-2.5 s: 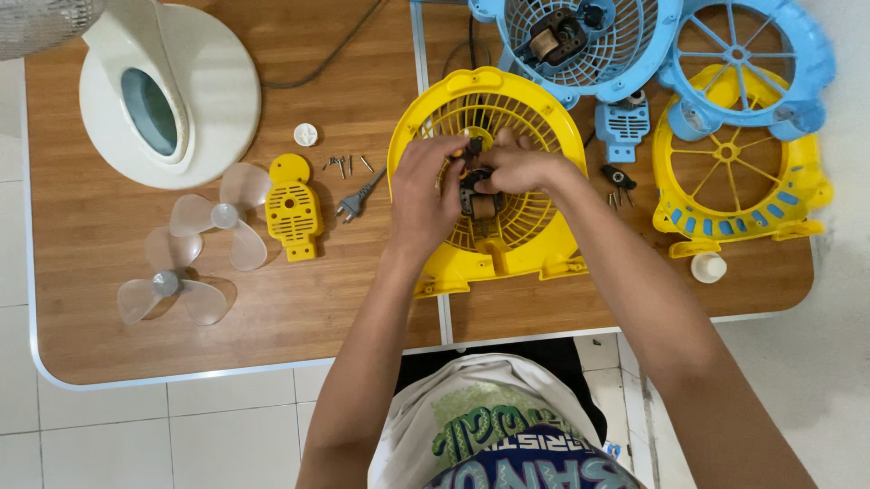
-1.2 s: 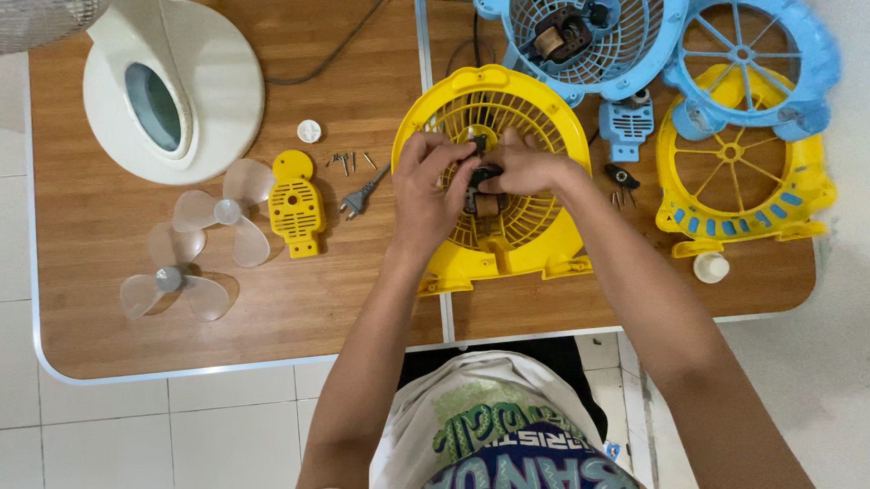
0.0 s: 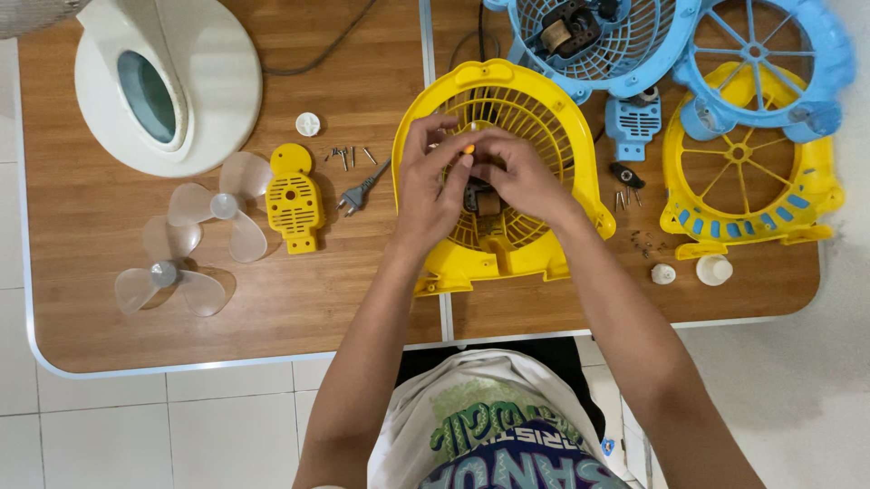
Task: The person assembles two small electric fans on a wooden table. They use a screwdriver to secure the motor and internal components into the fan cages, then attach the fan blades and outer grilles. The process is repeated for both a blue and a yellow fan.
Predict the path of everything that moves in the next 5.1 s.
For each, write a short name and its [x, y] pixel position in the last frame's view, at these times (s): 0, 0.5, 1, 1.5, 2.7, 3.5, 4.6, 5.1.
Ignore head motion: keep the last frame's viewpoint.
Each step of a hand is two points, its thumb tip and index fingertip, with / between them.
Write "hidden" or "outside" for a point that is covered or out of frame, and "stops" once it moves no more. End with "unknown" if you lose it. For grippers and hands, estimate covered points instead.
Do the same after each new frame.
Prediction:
orange and black screwdriver: [468, 153] [467, 149] [469, 152] [471, 153] [307, 160] [315, 163] hidden hidden
left hand: [467, 160]/[477, 133] [471, 154]/[470, 136] [481, 159]/[465, 133] [483, 162]/[476, 135] [327, 145]/[328, 138] [335, 151]/[334, 146] [469, 184]/[469, 159] [470, 192]/[467, 172]
right hand: [471, 169]/[460, 157] [466, 173]/[460, 160] [465, 178]/[464, 156] [468, 172]/[465, 145] [371, 150]/[381, 139] [369, 142]/[369, 127] [526, 167]/[509, 151] [502, 196]/[500, 176]

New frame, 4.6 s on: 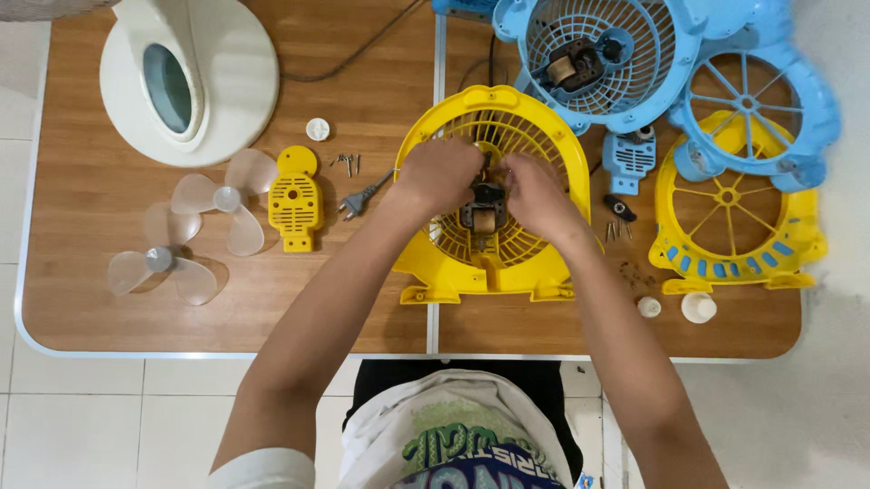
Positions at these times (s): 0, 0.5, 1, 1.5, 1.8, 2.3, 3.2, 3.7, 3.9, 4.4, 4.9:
left hand: [462, 198]/[464, 174] [462, 206]/[461, 186] [463, 211]/[462, 188] [466, 210]/[462, 189] [467, 212]/[464, 188] [466, 213]/[461, 192] [463, 220]/[459, 201] [464, 219]/[460, 202] [465, 217]/[460, 199] [466, 215]/[463, 196] [482, 167]/[488, 128]
right hand: [518, 186]/[503, 170] [494, 213]/[493, 193] [496, 220]/[483, 199] [492, 218]/[484, 200] [488, 222]/[476, 199] [489, 223]/[475, 202] [491, 225]/[477, 204] [488, 223]/[484, 198] [490, 222]/[488, 201] [488, 216]/[484, 203] [485, 210]/[473, 193]

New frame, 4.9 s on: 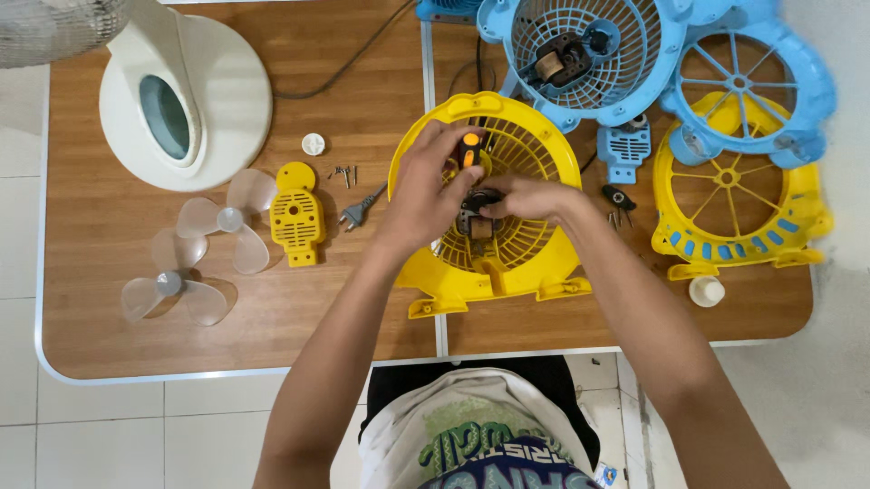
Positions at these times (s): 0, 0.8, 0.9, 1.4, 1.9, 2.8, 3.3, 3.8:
orange and black screwdriver: [470, 152] [453, 188] [452, 189] [456, 190] [459, 184] hidden hidden hidden
left hand: [471, 176]/[474, 139] [459, 199]/[453, 171] [461, 200]/[453, 172] [460, 203]/[461, 173] [466, 195]/[461, 159] [464, 187]/[457, 160] [461, 187]/[454, 162] [467, 191]/[460, 171]

